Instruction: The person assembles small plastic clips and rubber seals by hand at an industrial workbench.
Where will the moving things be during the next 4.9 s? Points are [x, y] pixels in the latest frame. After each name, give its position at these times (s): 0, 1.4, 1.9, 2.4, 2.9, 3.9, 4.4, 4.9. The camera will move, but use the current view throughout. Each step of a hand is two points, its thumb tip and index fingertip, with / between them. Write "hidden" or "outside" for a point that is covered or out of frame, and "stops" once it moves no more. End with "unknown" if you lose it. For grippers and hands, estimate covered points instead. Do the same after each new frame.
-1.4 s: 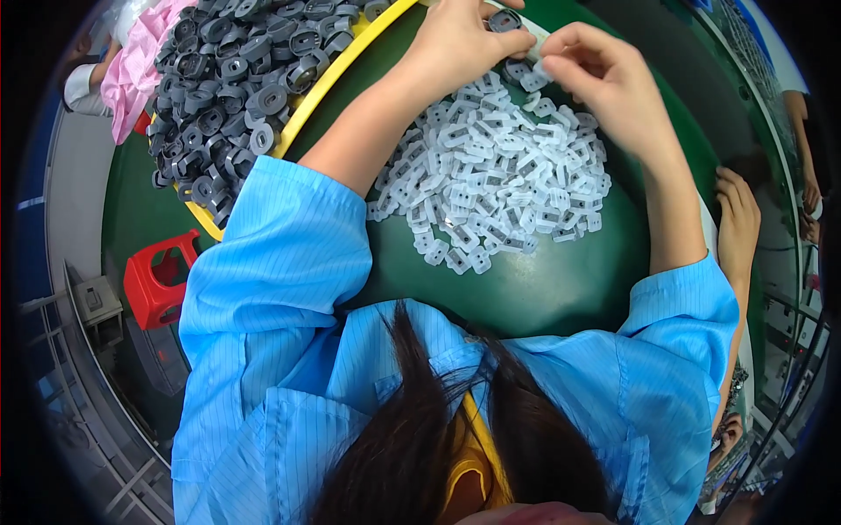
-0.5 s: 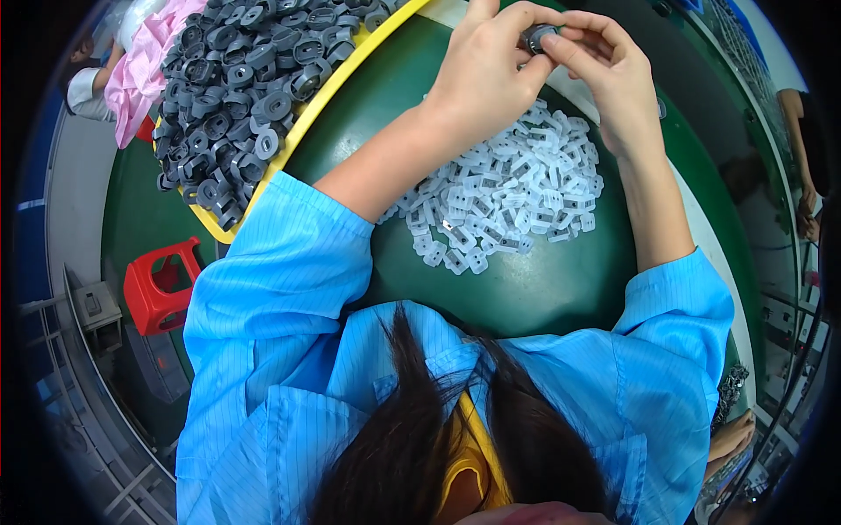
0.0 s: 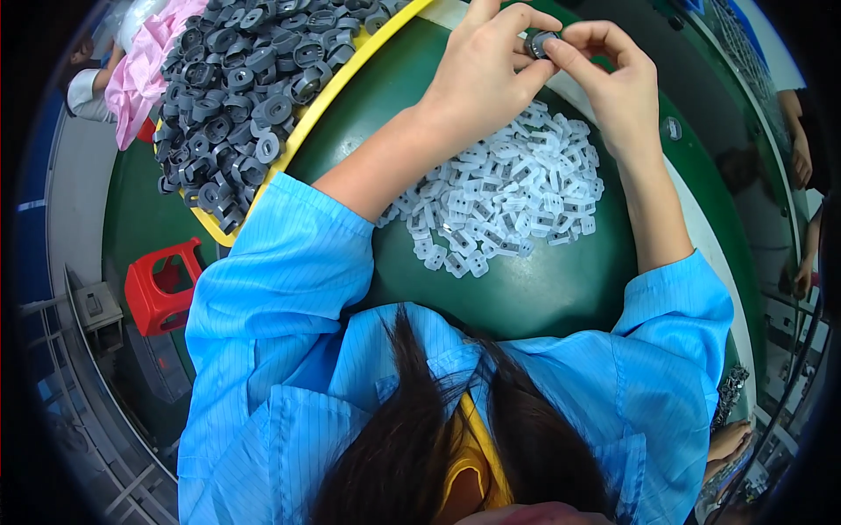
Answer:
dark gray rubber seal: [541, 45] [596, 46] hidden hidden hidden hidden [695, 155] [695, 155]
dark gray rubber seal: hidden [518, 83] [507, 38] [536, 48] [539, 52] [666, 126] [710, 167] [710, 167]
translucent plastic clip: [545, 43] [597, 47] hidden hidden hidden hidden hidden hidden
translucent plastic clip: hidden hidden hidden [550, 48] [567, 35] [601, 31] [545, 46] [532, 50]
left hand: [546, 61]/[559, 26] [533, 63]/[532, 25] [519, 55]/[508, 34] [549, 79]/[560, 40] [540, 69]/[537, 38] outside [531, 60]/[524, 24] [536, 61]/[540, 29]
right hand: [553, 44]/[552, 37] [595, 42]/[596, 34] [541, 84]/[568, 92] [564, 52]/[560, 53] [580, 40]/[577, 42] [609, 35]/[608, 34] [556, 47]/[555, 49] [548, 47]/[551, 47]

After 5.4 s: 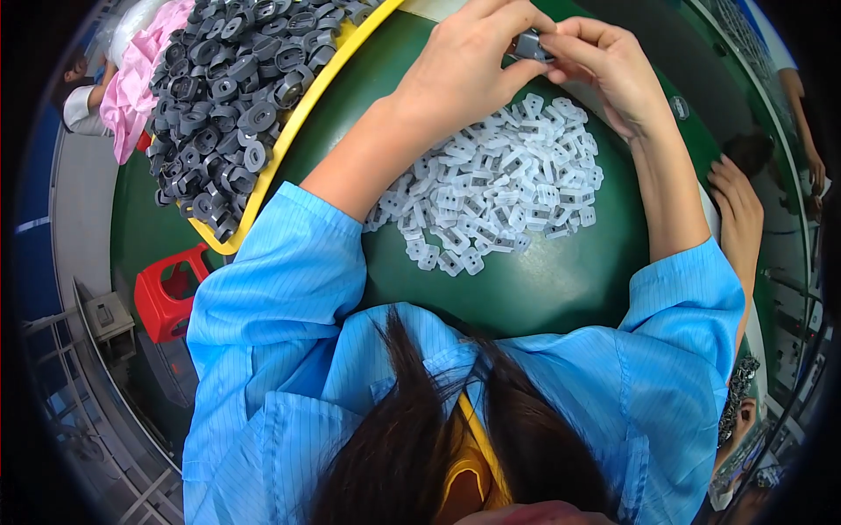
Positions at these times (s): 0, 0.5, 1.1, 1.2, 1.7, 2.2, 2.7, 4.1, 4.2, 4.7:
dark gray rubber seal: [528, 47] [539, 36] [648, 60] [669, 69] stops
dark gray rubber seal: hidden [516, 34] [457, 17] [472, 27] [520, 25] [519, 44] [550, 39] [656, 58] stops
dark gray rubber seal: hidden hidden hidden hidden hidden hidden hidden [479, 10] [485, 13] [508, 20]
translucent plastic clip: hidden hidden hidden hidden [524, 23] [518, 39] [546, 36] hidden hidden hidden
translucent plastic clip: hidden hidden hidden hidden hidden hidden hidden [503, 59] [501, 55] [507, 25]
left hand: [535, 64]/[544, 31] [528, 58]/[528, 28] [480, 37]/[475, 14] [496, 44]/[497, 19] [536, 46]/[515, 11] [531, 55]/[515, 22] [558, 63]/[550, 24] [493, 34]/[481, 0] [496, 38]/[483, 3] [516, 39]/[502, 5]
right hand: [539, 44]/[534, 43] [544, 42]/[544, 22] [590, 56]/[586, 44] [573, 88]/[565, 76] [533, 28]/[537, 32] [522, 32]/[514, 27] [548, 41]/[541, 15] [516, 60]/[523, 56] [512, 54]/[520, 55] [508, 25]/[510, 20]

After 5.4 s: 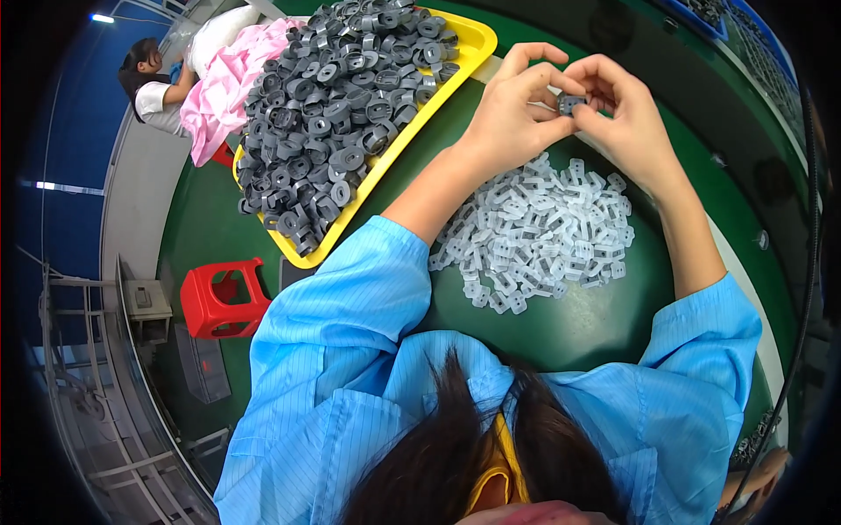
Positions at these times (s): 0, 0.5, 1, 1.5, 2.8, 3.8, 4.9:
dark gray rubber seal: [570, 104] [643, 80] [657, 102] [673, 115] stops
dark gray rubber seal: hidden hidden hidden [550, 100] [562, 101] [573, 94] [574, 102]
bunch of gray rubber seals: hidden hidden hidden [528, 89] [544, 96] [544, 84] [545, 105]
translucent plastic clip: [570, 104] [641, 79] hidden hidden hidden hidden hidden
translucent plastic clip: hidden hidden hidden [602, 165] [578, 92] [605, 105] [576, 103]
left hand: [571, 128]/[578, 97] [408, 20]/outside [405, 47]/[407, 17] [535, 110]/[536, 79] [557, 105]/[559, 75] [563, 96]/[553, 61] [576, 121]/[565, 91]
right hand: [579, 112]/[567, 87] [638, 77]/[640, 69] [652, 73]/[662, 55] [599, 150]/[591, 139] [588, 99]/[585, 104] [610, 102]/[608, 109] [584, 108]/[582, 109]

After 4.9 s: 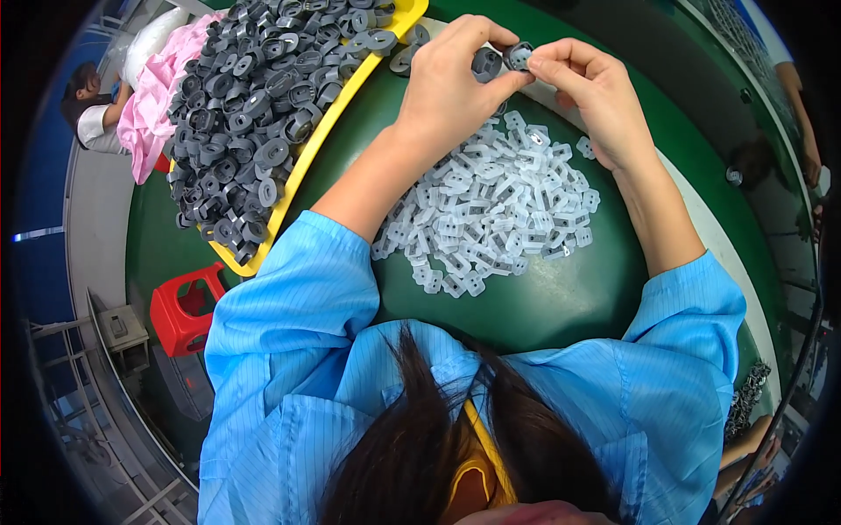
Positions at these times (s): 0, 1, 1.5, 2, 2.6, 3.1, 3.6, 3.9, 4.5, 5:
dark gray rubber seal: [519, 56] [547, 87] [543, 76] [548, 75] [563, 62] [614, 58] stops
dark gray rubber seal: hidden hidden hidden hidden hidden [490, 43] [511, 44] [526, 41] [539, 58] [539, 67]
bunch of gray rubber seals: [486, 63] [510, 86] [500, 76] [519, 81] [509, 70] [474, 82] [505, 74] [524, 74] [522, 82] [518, 89]
translucent plastic clip: [522, 58] [549, 85] [543, 76] [550, 73] [563, 59] hidden hidden hidden hidden hidden
translucent plastic clip: [586, 147] [586, 147] [586, 147] [586, 147] [586, 147] [586, 147] [562, 72] [529, 42] [541, 62] [538, 70]
left hand: [524, 78]/[509, 46] [536, 103]/[542, 71] [533, 94]/[532, 60] [543, 94]/[537, 61] [542, 90]/[526, 43] [487, 44]/[488, 29] [498, 49]/[510, 30] [511, 57]/[516, 30] [528, 73]/[544, 26] [539, 88]/[551, 40]
right hand: [532, 63]/[530, 65] [546, 95]/[545, 82] [555, 73]/[537, 57] [549, 69]/[543, 43] [562, 64]/[552, 44] [597, 123]/[620, 128] [561, 80]/[572, 84] [535, 41]/[547, 47] [552, 50]/[548, 57] [539, 72]/[539, 62]

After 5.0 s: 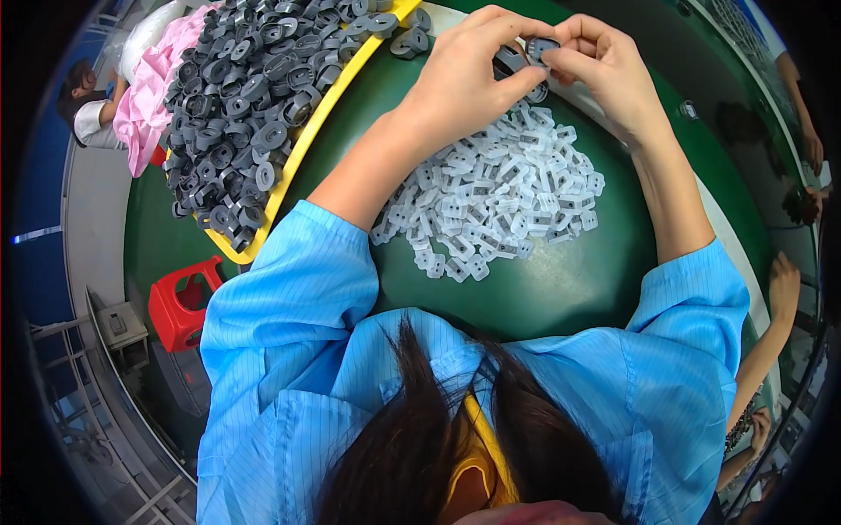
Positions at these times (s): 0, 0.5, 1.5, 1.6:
dark gray rubber seal: [541, 51] [531, 43] [557, 35] [559, 36]
bunch of gray rubber seals: [520, 72] [501, 76] [512, 94] [509, 89]
translucent plastic clip: [541, 51] [532, 42] [558, 38] [560, 38]
left hand: [542, 71]/[553, 24] [538, 69]/[539, 25] [538, 65]/[547, 24] [529, 58]/[535, 22]
right hand: [542, 56]/[541, 47] [544, 43]/[531, 33] [563, 34]/[553, 12] [567, 33]/[562, 16]

